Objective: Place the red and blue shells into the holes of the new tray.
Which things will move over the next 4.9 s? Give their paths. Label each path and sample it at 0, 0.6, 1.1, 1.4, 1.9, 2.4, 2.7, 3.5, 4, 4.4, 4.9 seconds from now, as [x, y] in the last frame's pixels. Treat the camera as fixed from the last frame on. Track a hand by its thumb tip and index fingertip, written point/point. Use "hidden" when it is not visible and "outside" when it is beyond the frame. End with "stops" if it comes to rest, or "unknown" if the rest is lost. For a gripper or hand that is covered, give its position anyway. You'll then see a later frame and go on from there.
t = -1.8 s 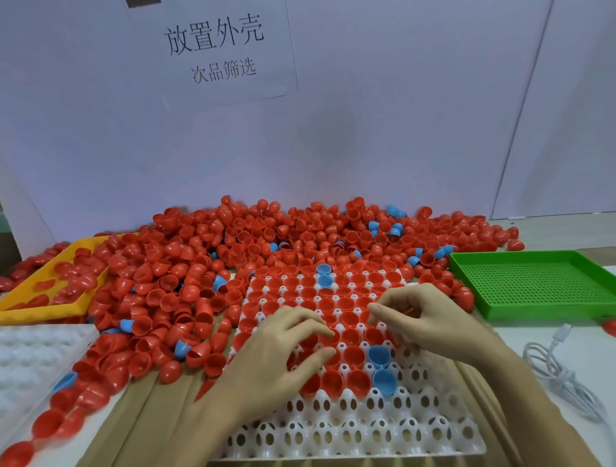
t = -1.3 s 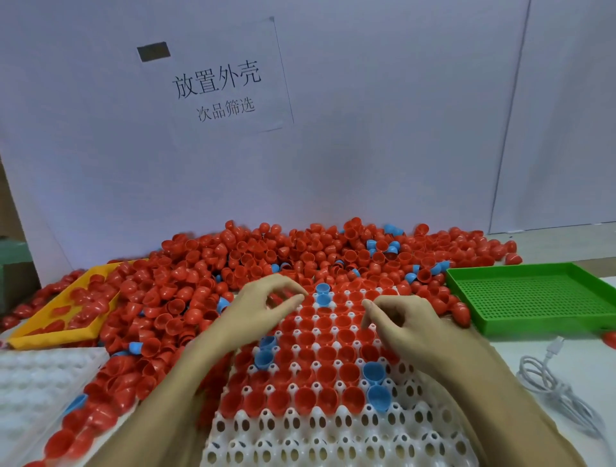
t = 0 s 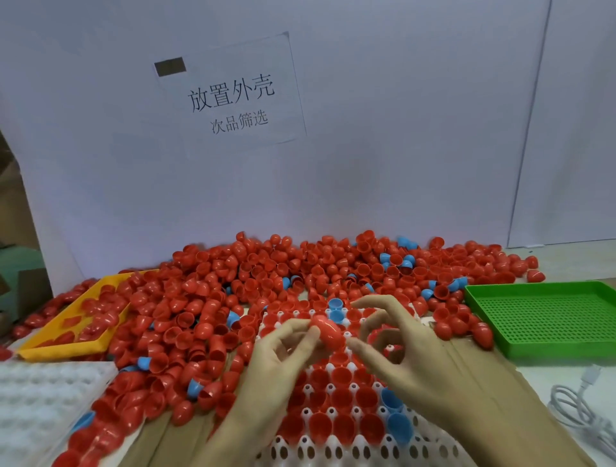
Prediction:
red hinged plastic shell: [327, 333] [340, 333] [304, 344] [332, 345] [327, 344] [341, 330] [339, 338] [337, 353] [335, 373] [424, 414] [427, 413]
red hinged plastic shell: [322, 328] [311, 330] [295, 333] [312, 344] [314, 338] [241, 311] hidden hidden hidden hidden hidden
left hand: [320, 331]/[331, 328] [304, 329]/[323, 327] [299, 329]/[300, 317] [317, 350]/[325, 325] [327, 346]/[328, 323] [250, 316]/[242, 288] [310, 341]/[309, 314] [326, 355]/[330, 339] [336, 370]/[340, 357] [422, 400]/[423, 389] [449, 434]/[443, 426]
right hand: [349, 347]/[351, 312] [362, 331]/[346, 317] [347, 349]/[344, 328] [342, 356]/[342, 336] [341, 355]/[332, 329] [345, 353]/[341, 332] [348, 360]/[337, 331] [352, 361]/[347, 352] [368, 341]/[358, 314] [410, 317]/[404, 294] [410, 317]/[404, 294]

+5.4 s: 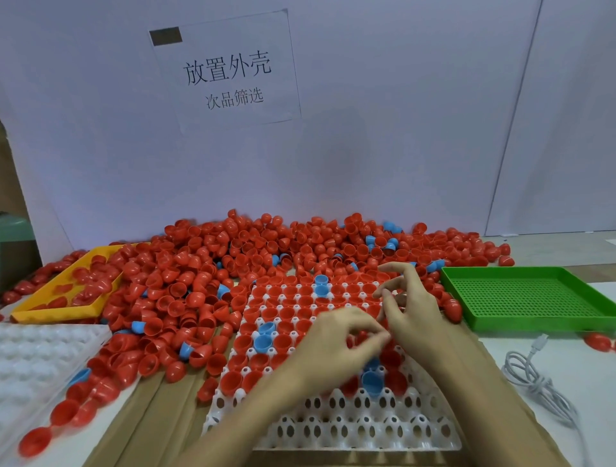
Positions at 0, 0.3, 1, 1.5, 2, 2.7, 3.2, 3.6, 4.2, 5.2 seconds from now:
red hinged plastic shell: hidden hidden hidden [301, 254] [315, 296] [315, 317] [320, 326] [351, 305] [407, 372] [388, 368]
left hand: [388, 334]/[391, 336] [312, 258]/[314, 256] [289, 257]/[294, 254] [287, 252]/[301, 251] [312, 309]/[314, 291] [305, 306]/[323, 318] [335, 347]/[326, 317] [296, 310]/[306, 308] [256, 299]/[262, 305] [262, 306]/[258, 289]
right hand: [385, 294]/[380, 271] [383, 295]/[375, 273] [381, 295]/[371, 276] [382, 293]/[373, 275] [346, 307]/[341, 274] [339, 310]/[330, 311] [332, 325]/[325, 308] [362, 300]/[357, 294] [425, 369]/[411, 367] [402, 277]/[388, 270]

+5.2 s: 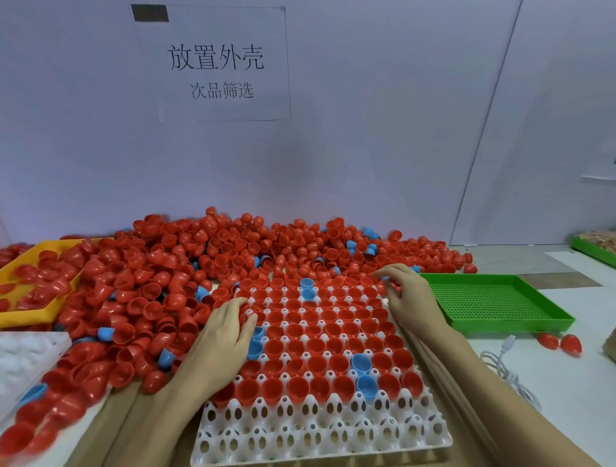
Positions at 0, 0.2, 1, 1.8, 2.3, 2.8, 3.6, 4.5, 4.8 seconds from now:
red hinged plastic shell: hidden hidden [375, 258] [310, 316] [317, 311] [312, 321] [309, 314] [303, 311] [295, 319]
red hinged plastic shell: hidden hidden [373, 260] [305, 317] [285, 301] [250, 289] hidden hidden hidden
left hand: [252, 310]/[245, 292] [248, 310]/[245, 295] [251, 310]/[250, 296] [321, 323]/[319, 301] [279, 289]/[305, 295] [262, 292]/[257, 274] [321, 334]/[316, 299] [290, 296]/[302, 307] [281, 290]/[304, 309]
right hand: [388, 282]/[374, 275] [382, 278]/[355, 256] [380, 255]/[377, 250] [319, 313]/[305, 312] [329, 301]/[310, 307] [323, 306]/[309, 305] [326, 308]/[311, 296] [314, 320]/[310, 300] [309, 325]/[298, 308]

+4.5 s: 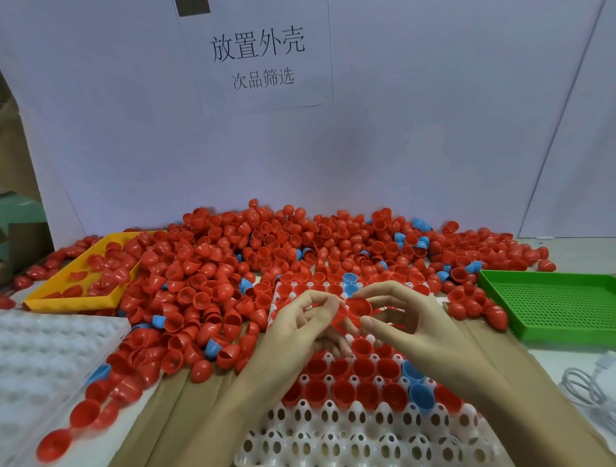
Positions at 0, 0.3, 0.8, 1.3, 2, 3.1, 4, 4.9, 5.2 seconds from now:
red hinged plastic shell: [348, 312] [340, 320] [300, 356] outside [215, 464] [249, 438] [258, 426] stops
red hinged plastic shell: hidden hidden hidden hidden hidden hidden [394, 283] [365, 285] [380, 304]
left hand: [334, 294]/[347, 306] [325, 287]/[349, 308] [257, 264]/[286, 279] [210, 269]/[242, 287] [220, 269]/[250, 290] [214, 268]/[244, 288] [228, 279]/[240, 284] [356, 295]/[351, 263] [371, 318]/[363, 282]
right hand: [361, 321]/[356, 299] [356, 326]/[343, 308] [315, 363]/[302, 356] [235, 432]/[227, 402] outside outside/[245, 428] [401, 276]/[391, 289] [385, 313]/[375, 281] [380, 315]/[368, 296]

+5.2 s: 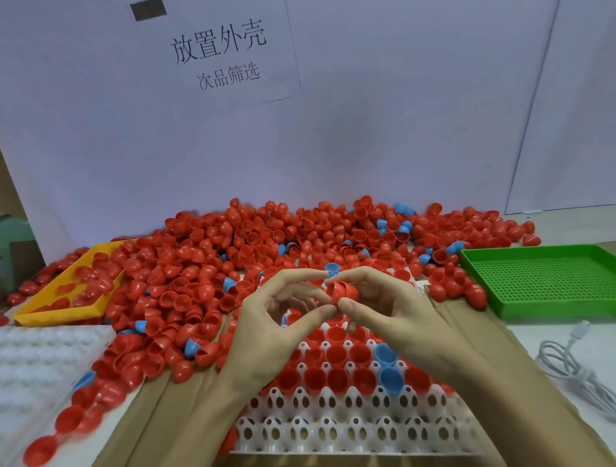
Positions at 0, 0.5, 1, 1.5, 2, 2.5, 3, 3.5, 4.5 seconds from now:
red hinged plastic shell: [342, 293] [324, 318] [168, 245] hidden hidden hidden hidden hidden hidden
red hinged plastic shell: hidden hidden hidden [230, 218] [275, 235] [326, 308] [329, 315] [308, 318] [259, 423]
left hand: [332, 307]/[323, 272] [333, 331]/[327, 298] [188, 248]/[165, 238] [232, 228]/[222, 214] [272, 250]/[269, 223] [321, 330]/[324, 284] [317, 324]/[327, 310] [303, 323]/[299, 306] [253, 429]/[259, 404]
right hand: [342, 303]/[331, 285] [331, 313]/[325, 310] [341, 292]/[328, 301] [342, 289]/[327, 300] [353, 283]/[339, 281] [338, 306]/[326, 295] [336, 310]/[320, 302] [327, 333]/[315, 309] [354, 307]/[336, 304]

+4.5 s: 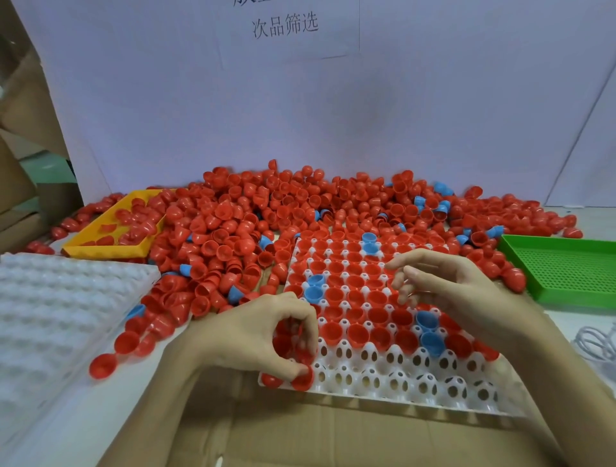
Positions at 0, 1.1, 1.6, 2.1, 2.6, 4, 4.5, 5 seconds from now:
red hinged plastic shell: hidden hidden hidden [309, 195] [310, 183] [406, 241] [387, 253] [368, 266]
red hinged plastic shell: hidden hidden hidden [307, 195] [302, 186] [242, 219] hidden hidden
left hand: [304, 370]/[312, 348] [267, 273]/[273, 265] [300, 214]/[294, 200] [299, 201]/[310, 189] [310, 191]/[309, 179] [246, 201]/[259, 214] unknown
right hand: [407, 272]/[388, 268] [407, 270]/[391, 269] [415, 262]/[400, 260] [421, 254]/[403, 254] [423, 254]/[404, 253] [423, 238]/[395, 254] unknown

